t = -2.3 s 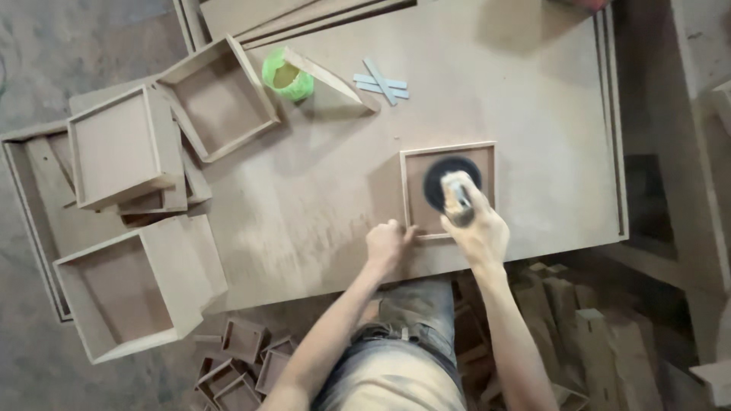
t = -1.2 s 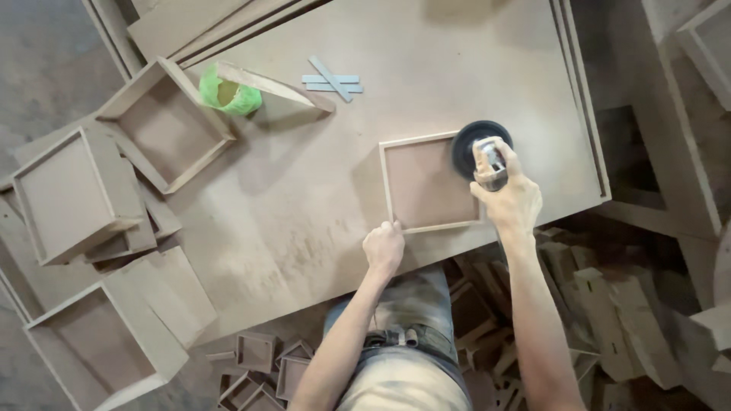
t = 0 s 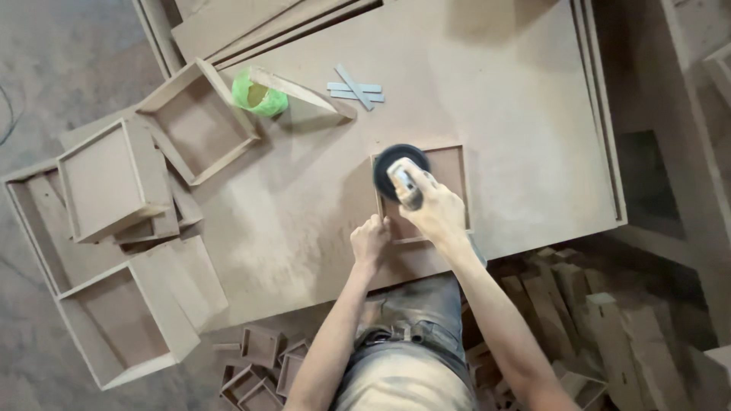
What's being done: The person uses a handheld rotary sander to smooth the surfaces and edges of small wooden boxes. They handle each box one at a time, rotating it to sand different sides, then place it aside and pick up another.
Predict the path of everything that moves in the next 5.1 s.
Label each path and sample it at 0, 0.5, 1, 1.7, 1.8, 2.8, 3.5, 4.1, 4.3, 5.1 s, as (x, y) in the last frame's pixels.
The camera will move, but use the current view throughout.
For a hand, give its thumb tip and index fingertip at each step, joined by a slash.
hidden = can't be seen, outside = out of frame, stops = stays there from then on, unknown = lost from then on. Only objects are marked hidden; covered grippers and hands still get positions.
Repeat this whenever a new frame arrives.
handheld rotary sander with black disc: (405, 183) (466, 165) (478, 233) (451, 254) (419, 249) (481, 191) (458, 245) (588, 300) (574, 305) (524, 284)
small square wooden box: (421, 195) (420, 196) (415, 194) (428, 176) (427, 175) (423, 173) (423, 176) (430, 178) (415, 198) (389, 199)
left hand: (387, 218)/(379, 227) (385, 219)/(378, 231) (383, 218)/(376, 230) (398, 142)/(398, 139) (398, 141)/(396, 139) (397, 136)/(393, 138) (391, 140)/(392, 131) (446, 202)/(449, 195) (398, 178)/(401, 175) (335, 216)/(332, 207)
right hand: (402, 207)/(408, 164) (455, 188)/(475, 146) (464, 254)/(490, 217) (440, 278)/(459, 241) (415, 274)/(424, 238) (467, 211)/(494, 175) (451, 264)/(473, 230) (560, 298)/(617, 285) (548, 304)/(604, 290) (500, 289)/(544, 262)

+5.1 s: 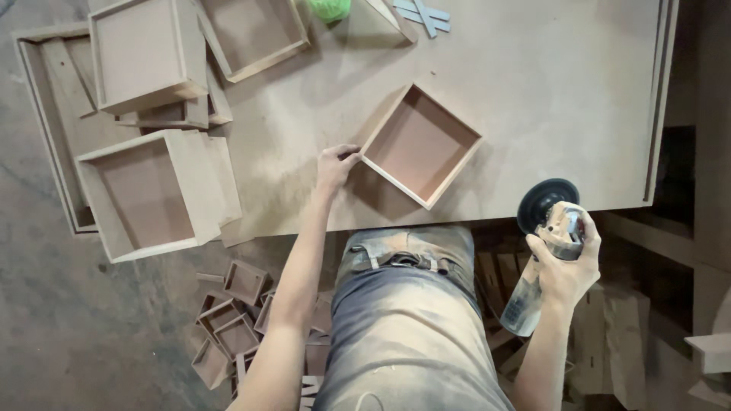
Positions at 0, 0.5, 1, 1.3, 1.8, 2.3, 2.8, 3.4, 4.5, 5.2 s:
handheld rotary sander with black disc: (554, 234) (568, 237) (565, 235) (550, 231) (566, 233) (566, 231) (549, 235) (515, 228) (428, 180) (417, 188)
small square wooden box: (419, 146) (422, 136) (445, 128) (439, 141) (400, 132) (408, 134) (414, 146) (438, 151) (461, 166) (459, 169)
left hand: (360, 153)/(357, 145) (460, 170)/(457, 165) (411, 181)/(415, 174) (424, 192)/(418, 177) (349, 153)/(363, 149) (359, 155)/(378, 149) (367, 164)/(382, 159) (390, 175)/(392, 156) (410, 176)/(408, 157) (407, 178)/(406, 159)
right hand: (529, 236)/(578, 215) (541, 239)/(598, 221) (537, 238)/(594, 218) (525, 235)/(579, 212) (538, 238)/(594, 216) (536, 236)/(595, 212) (522, 239)/(577, 213) (491, 242)/(541, 204) (427, 210)/(435, 157) (419, 220)/(421, 168)

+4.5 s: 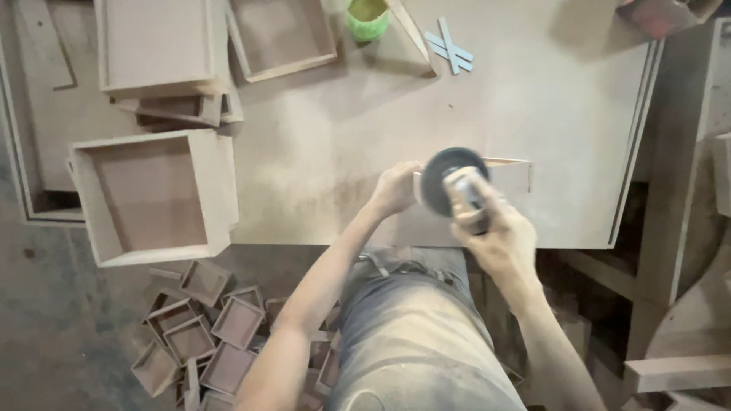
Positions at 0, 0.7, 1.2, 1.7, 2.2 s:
handheld rotary sander with black disc: (465, 198) (454, 204) (517, 213) (537, 211) (536, 220)
small square wooden box: (474, 185) (470, 187) (458, 190) (454, 193) (450, 196)
right hand: (459, 225)/(476, 177) (451, 234)/(462, 186) (498, 234)/(528, 190) (512, 233)/(552, 190) (511, 241)/(552, 200)

